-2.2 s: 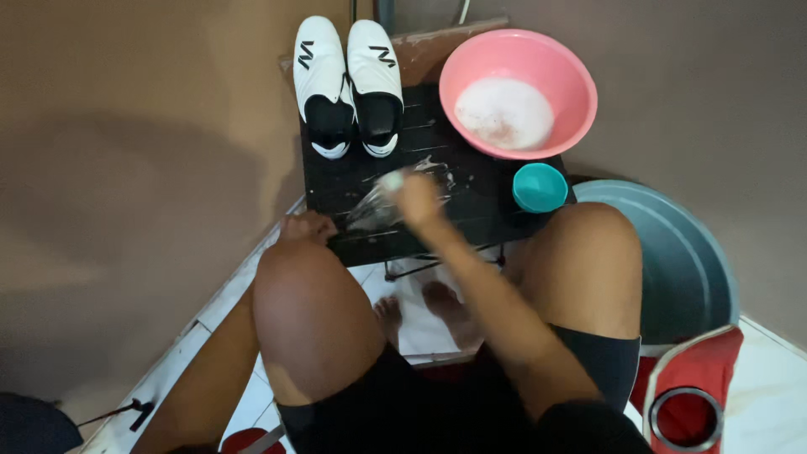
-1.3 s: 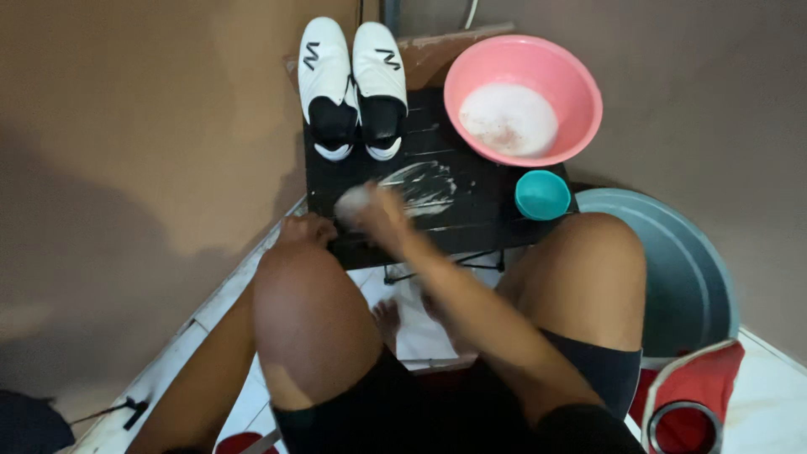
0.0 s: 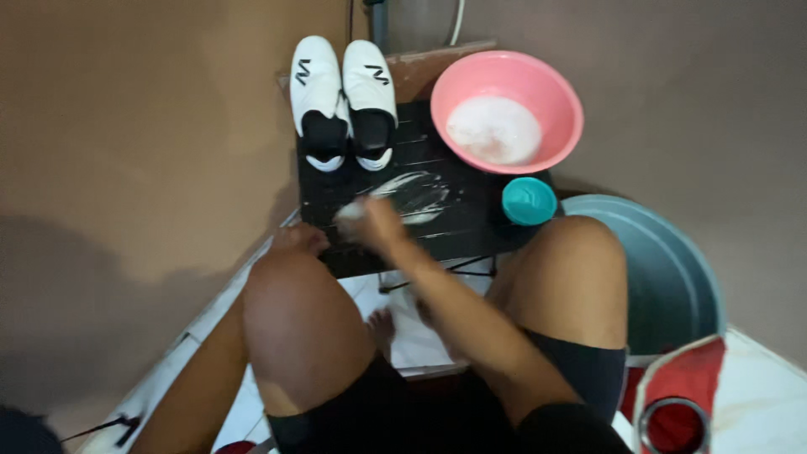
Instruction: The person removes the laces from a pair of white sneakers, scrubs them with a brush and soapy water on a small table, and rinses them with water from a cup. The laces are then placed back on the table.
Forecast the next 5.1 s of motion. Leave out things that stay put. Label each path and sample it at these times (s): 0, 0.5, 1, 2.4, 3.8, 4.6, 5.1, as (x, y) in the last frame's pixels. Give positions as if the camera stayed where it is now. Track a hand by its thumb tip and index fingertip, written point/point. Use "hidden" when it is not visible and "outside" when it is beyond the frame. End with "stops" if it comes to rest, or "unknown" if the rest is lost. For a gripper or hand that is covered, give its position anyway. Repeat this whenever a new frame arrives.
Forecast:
pale green scrub brush: (351, 216) (339, 228) (360, 209) (384, 203) hidden (498, 141) (498, 141)
bunch of black shoelaces: (406, 201) (401, 207) (414, 202) (370, 222) (391, 211) (381, 209) (383, 208)
left hand: (328, 242)/(323, 239) (329, 241)/(324, 242) (332, 247)/(327, 244) (335, 245)/(330, 244) (337, 243)/(332, 241) (344, 242)/(338, 228) (344, 241)/(336, 238)
right hand: (353, 218)/(362, 214) (331, 229)/(349, 227) (356, 211)/(370, 208) (374, 210)/(391, 208) (481, 140)/(502, 138) (417, 198)/(410, 187) (418, 199)/(416, 194)

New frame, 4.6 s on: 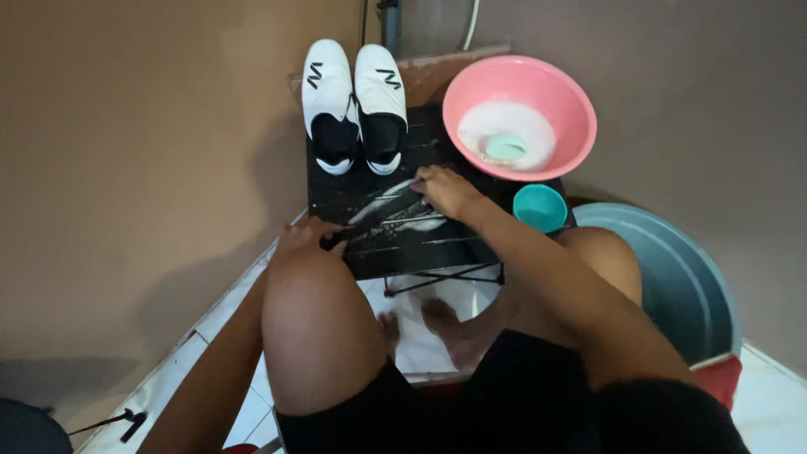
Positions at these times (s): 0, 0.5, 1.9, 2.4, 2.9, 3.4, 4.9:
pale green scrub brush: (506, 148) (506, 148) (506, 148) (506, 148) (482, 141) (377, 216) (443, 177)
bunch of black shoelaces: (385, 212) (386, 211) (392, 212) (397, 214) (397, 214) (425, 204) (395, 214)
left hand: (346, 245)/(340, 230) (346, 243)/(339, 240) (345, 238)/(334, 247) (350, 247)/(341, 227) (357, 248)/(356, 229) (346, 239)/(347, 243) (353, 241)/(344, 243)
right hand: (421, 202)/(414, 191) (422, 204)/(420, 198) (431, 193)/(446, 201) (509, 155)/(524, 127) (477, 123)/(495, 130) (365, 219)/(384, 216) (427, 180)/(448, 179)

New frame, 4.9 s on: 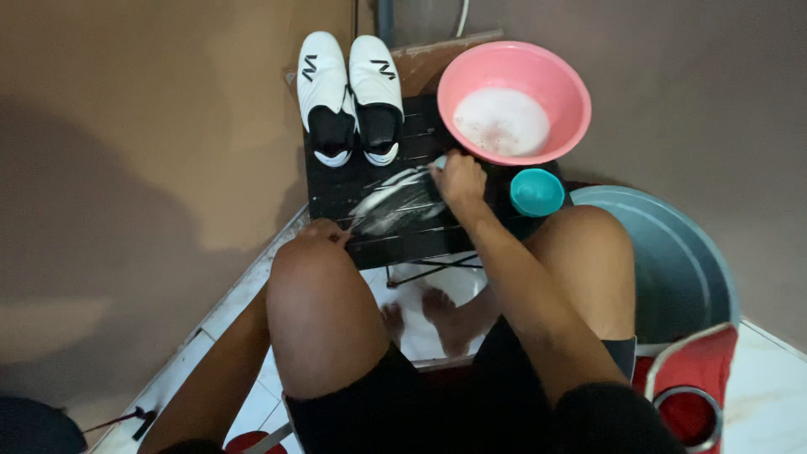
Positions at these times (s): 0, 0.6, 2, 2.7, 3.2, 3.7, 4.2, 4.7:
pale green scrub brush: (440, 165) (409, 177) (450, 158) (384, 184) (431, 158) (443, 156) (445, 162) (420, 170)
bunch of black shoelaces: (393, 204) (384, 204) (409, 196) (376, 212) (400, 196) (403, 194) (405, 197) (395, 200)
left hand: (352, 233)/(345, 235) (364, 218)/(358, 217) (372, 214)/(360, 217) (362, 224)/(355, 220) (361, 221)/(352, 222) (360, 226)/(352, 222) (361, 223)/(354, 222) (355, 216)/(350, 217)
right hand: (424, 169)/(445, 167) (396, 179)/(414, 175) (435, 163)/(454, 163) (381, 188)/(397, 187) (421, 166)/(438, 163) (431, 160)/(451, 159) (432, 165)/(447, 163) (412, 178)/(425, 173)

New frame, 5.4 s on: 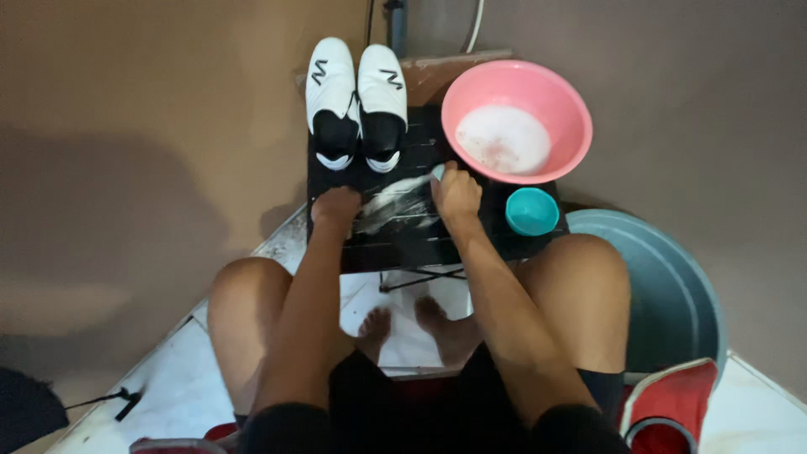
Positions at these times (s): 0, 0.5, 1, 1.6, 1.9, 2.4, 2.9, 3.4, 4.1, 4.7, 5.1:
pale green scrub brush: (439, 174) (439, 177) (410, 189) (462, 129) (491, 135) (486, 144) stops
bunch of black shoelaces: (397, 204) (397, 208) (386, 214) (418, 200) (391, 212) (382, 213) (375, 218) (378, 213) (421, 177) (421, 168) (416, 163)
teal plastic cup: (532, 212) (532, 212) (532, 212) (532, 212) (532, 212) (532, 212) (518, 215) (457, 216) (454, 141) (467, 83) (478, 74)
left hand: (345, 219)/(346, 221) (346, 223)/(347, 214) (343, 230)/(342, 222) (376, 200)/(376, 201) (447, 202)/(436, 180) (442, 202)/(423, 184) (424, 202)/(411, 192) (418, 202)/(410, 187) (428, 167)/(427, 162) (435, 121)/(437, 140) (437, 119)/(435, 140)
right hand: (426, 182)/(443, 184) (430, 184)/(444, 180) (406, 196)/(417, 194) (459, 122)/(474, 122) (487, 131)/(506, 130) (511, 144)/(539, 146) (534, 215)/(525, 206) (480, 215)/(464, 209) (470, 142)/(468, 127) (492, 86)/(486, 68) (505, 77)/(504, 73)

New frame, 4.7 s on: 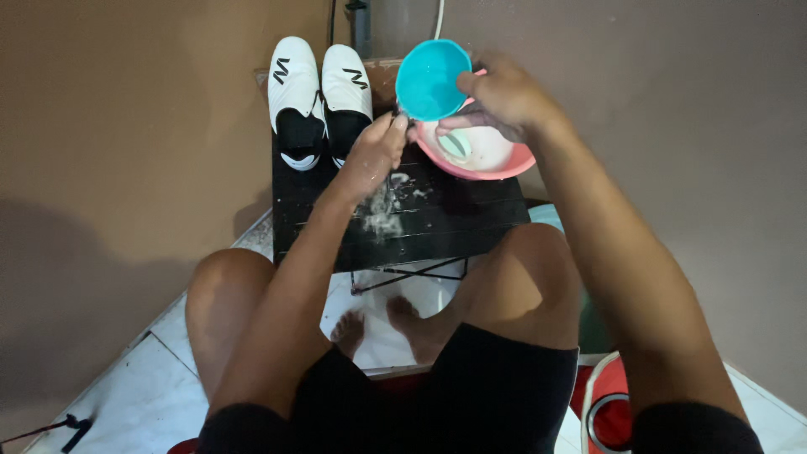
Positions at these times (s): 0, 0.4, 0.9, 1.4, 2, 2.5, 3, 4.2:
teal plastic cup: (434, 81) (444, 72) (438, 59) (431, 47) (418, 52) (409, 56) (411, 84) (557, 262)
left hand: (404, 118)/(407, 137) (407, 116)/(406, 137) (407, 113)/(417, 124) (405, 108)/(410, 123) (397, 109)/(413, 117) (395, 108)/(410, 116) (399, 141)/(393, 163) (520, 230)/(529, 215)
right hand: (458, 83)/(452, 67) (470, 75)/(469, 71) (463, 64)/(466, 56) (458, 52)/(463, 43) (437, 52)/(444, 23) (424, 84)/(438, 17) (426, 90)/(444, 46) (560, 266)/(569, 247)

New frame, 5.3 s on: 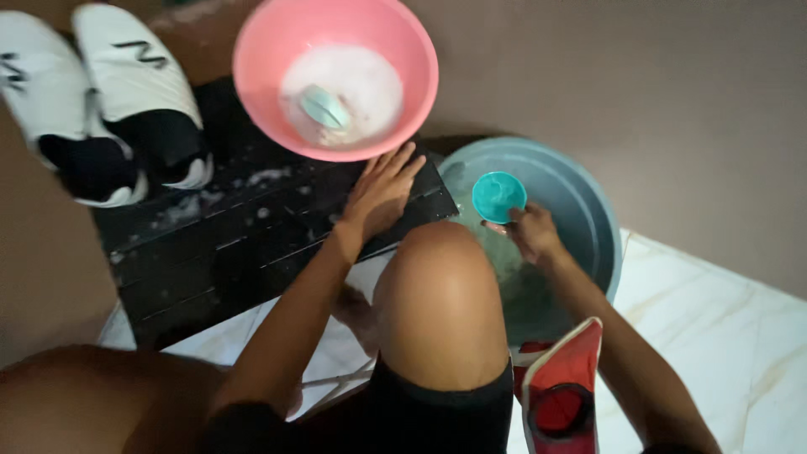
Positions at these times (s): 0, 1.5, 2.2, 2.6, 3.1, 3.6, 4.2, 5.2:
teal plastic cup: (499, 198) (244, 186) (490, 206) (452, 239) (488, 201) (424, 151) (258, 184) (333, 131)
left hand: (409, 183)/(425, 158) (303, 202)/(286, 177) (395, 184)/(405, 165) (412, 172)/(423, 145) (413, 175)/(422, 156) (383, 130)/(388, 138) (239, 171)/(249, 169) (350, 184)/(353, 172)
right hand: (503, 209)/(497, 204) (245, 210)/(242, 148) (493, 204)/(508, 185) (455, 239)/(461, 229) (495, 212)/(490, 212) (436, 176)/(420, 153) (269, 188)/(273, 159) (331, 171)/(339, 99)

